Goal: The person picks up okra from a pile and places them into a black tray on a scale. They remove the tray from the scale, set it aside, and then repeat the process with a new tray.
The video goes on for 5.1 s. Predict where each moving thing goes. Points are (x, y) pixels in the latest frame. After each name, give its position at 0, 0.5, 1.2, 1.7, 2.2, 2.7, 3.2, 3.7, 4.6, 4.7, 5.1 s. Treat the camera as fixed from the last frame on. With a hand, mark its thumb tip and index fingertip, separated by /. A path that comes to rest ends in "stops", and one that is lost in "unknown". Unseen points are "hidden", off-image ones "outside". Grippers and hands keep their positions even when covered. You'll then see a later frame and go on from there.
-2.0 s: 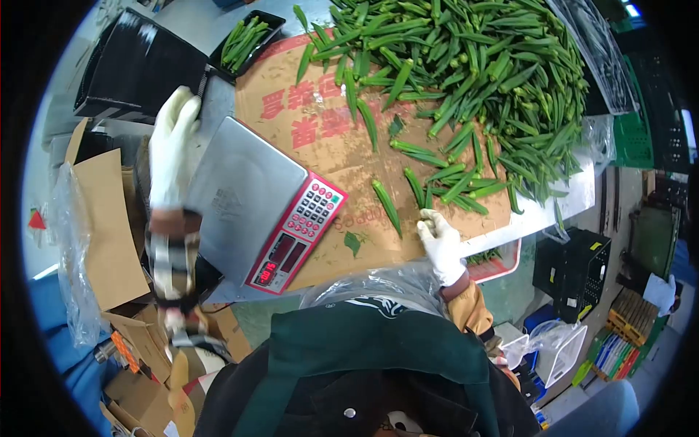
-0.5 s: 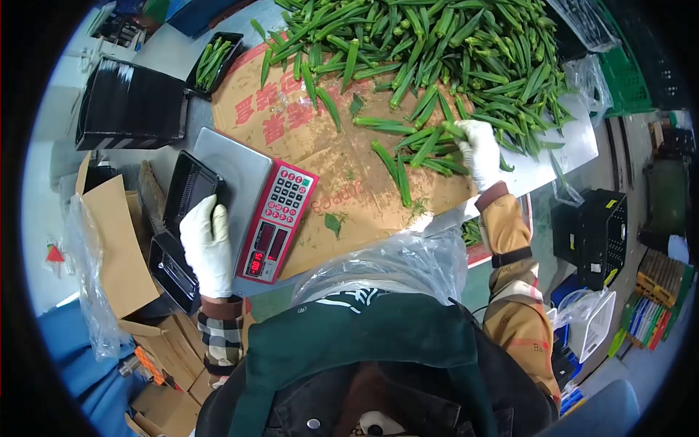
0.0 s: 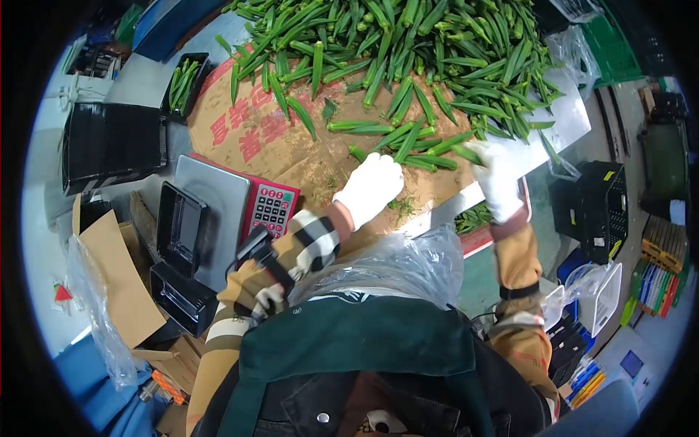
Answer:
bunch of okra: (467, 154) (432, 151) (437, 181) (407, 168) (415, 103) (421, 146) (420, 160) (412, 166) (170, 228) (176, 228) (182, 230)
left hand: (393, 186)/(394, 181) (370, 178)/(378, 172) (351, 129)/(355, 113) (331, 138)/(327, 138) (384, 142)/(375, 132) (387, 119)/(392, 100) (393, 121)/(390, 109) (381, 134)/(379, 129) (115, 231)/(144, 210) (123, 230)/(151, 214) (119, 278)/(132, 259)
right hand: (477, 165)/(467, 144) (440, 165)/(443, 146) (440, 187)/(446, 175) (438, 188)/(437, 190) (432, 115)/(431, 101) (431, 160)/(441, 146) (430, 175)/(443, 165) (413, 167)/(413, 158) (146, 253)/(163, 225) (154, 263)/(166, 233) (349, 200)/(342, 200)

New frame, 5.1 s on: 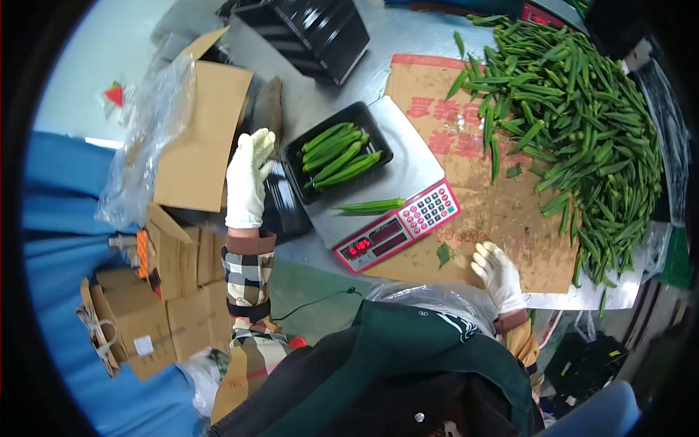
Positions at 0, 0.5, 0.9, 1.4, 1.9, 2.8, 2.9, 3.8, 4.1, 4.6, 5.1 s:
black plastic tray: (337, 151) (337, 151) (337, 151) (337, 151) (337, 151) (432, 54) (428, 46) (426, 35) stops
bunch of okra: (337, 154) (337, 154) (337, 154) (337, 154) (337, 154) (430, 54) (427, 46) (425, 35) stops
green okra pod: (371, 205) (411, 264) (417, 277) (373, 171) (323, 160) hidden hidden hidden hidden hidden hidden
left hand: (242, 135)/(265, 132) (402, 274)/(408, 258) (406, 273)/(398, 274) (365, 195)/(360, 173) (251, 163)/(239, 148) (418, 61)/(417, 62) (420, 56)/(417, 57) (354, 68)/(347, 52) (413, 28)/(410, 24) (414, 43)/(413, 36) (435, 23)/(433, 25)
right hand: (497, 249)/(485, 244) (501, 249)/(492, 243) (496, 252)/(486, 247) (497, 251)/(488, 247) (496, 251)/(487, 246) (503, 242)/(497, 236) (506, 245)/(500, 238) (507, 223)/(503, 216) (504, 215)/(500, 209) (532, 178)/(531, 174) (566, 88)/(575, 92)

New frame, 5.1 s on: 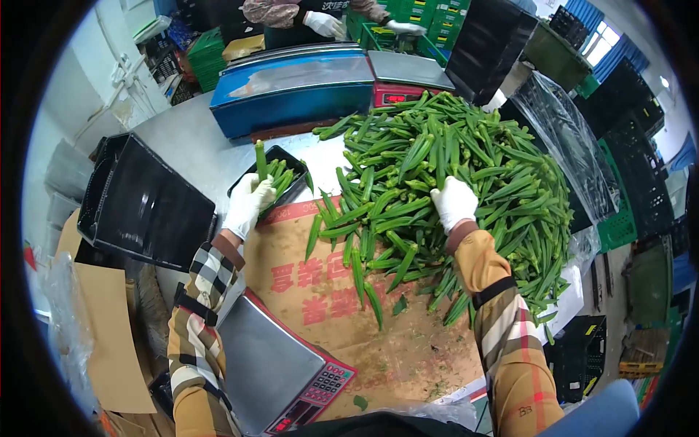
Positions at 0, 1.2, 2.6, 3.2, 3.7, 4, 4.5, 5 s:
green okra pod: (440, 169) (488, 368) hidden hidden hidden hidden hidden hidden
left hand: (269, 180)/(268, 181) (236, 376)/(214, 342) (351, 411)/(343, 378) (509, 200)/(500, 161) (494, 259)/(488, 213) (454, 314)/(463, 286) (404, 381)/(412, 356) (387, 409)/(392, 395)
right hand: (435, 191)/(447, 190) (483, 365)/(485, 364) (509, 305)/(532, 291) (534, 219)/(554, 205) (504, 254)/(519, 236) (467, 316)/(484, 287) (436, 377)/(445, 351) (450, 379)/(456, 360)

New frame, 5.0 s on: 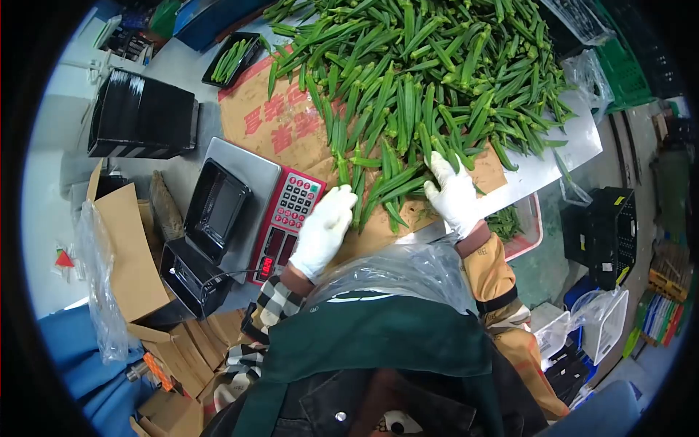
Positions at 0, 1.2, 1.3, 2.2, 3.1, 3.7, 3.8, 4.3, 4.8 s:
large okra pod: hidden hidden hidden hidden (347, 186) (216, 178) (233, 174) (371, 173) hidden
left hand: (349, 214)/(352, 196) (347, 208)/(350, 202) (347, 210)/(350, 204) (348, 210)/(352, 203) (343, 167)/(354, 153) (191, 170)/(202, 150) (211, 167)/(221, 145) (364, 188)/(372, 167) (413, 175)/(414, 162)
right hand: (429, 184)/(429, 158) (427, 139)/(431, 142) (409, 144)/(422, 147) (411, 148)/(413, 138) (362, 205)/(360, 209) (417, 221)/(413, 227) (403, 219)/(399, 223) (410, 214)/(403, 199) (479, 206)/(483, 197)

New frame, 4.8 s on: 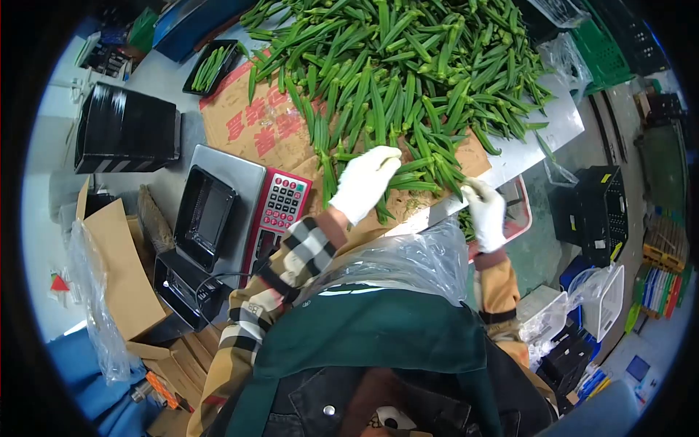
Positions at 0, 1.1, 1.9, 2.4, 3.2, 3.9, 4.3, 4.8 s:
bunch of okra: hidden hidden (378, 148) (341, 177) (378, 190) (374, 151) (352, 150) (361, 190)
left hand: (397, 164)/(396, 152) (423, 191)/(425, 176) (378, 157)/(365, 143) (352, 190)/(343, 188) (378, 204)/(366, 181) (358, 156)/(360, 145) (355, 163)/(344, 146) (315, 158)/(358, 161)
right hand: (466, 190)/(469, 182) (449, 180)/(454, 166) (422, 155)/(435, 144) (430, 185)/(433, 172) (428, 175)/(437, 152) (395, 163)/(410, 143) (398, 161)/(405, 146) (389, 181)/(374, 174)

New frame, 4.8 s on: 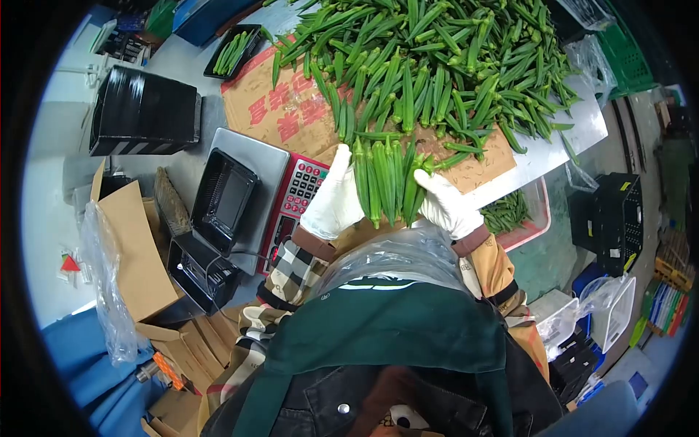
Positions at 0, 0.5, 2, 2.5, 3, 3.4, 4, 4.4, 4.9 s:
black plastic tray: (225, 199) (225, 199) (225, 199) (225, 199) (225, 199) (225, 199) (225, 199) (221, 131) (226, 81)
bunch of okra: (388, 180) (372, 179) (213, 203) (213, 205) (213, 205) (213, 205) (213, 205) (213, 135) (225, 75)
small okra pod: hidden hidden hidden hidden hidden hidden (372, 193) (395, 184) (420, 185)
left hand: (343, 144)/(386, 151) (377, 187)/(384, 165) (216, 203)/(200, 179) (162, 261)/(163, 256) (208, 233)/(209, 237) (221, 221)/(212, 225) (195, 232)/(176, 229) (202, 167)/(206, 165) (220, 108)/(218, 110)
right hand: (417, 173)/(401, 165) (378, 184)/(401, 161) (397, 185)/(390, 169) (388, 189)/(381, 177) (389, 192)/(381, 181) (387, 195)/(380, 182) (355, 193)/(346, 198) (375, 184)/(365, 188) (398, 187)/(387, 185)

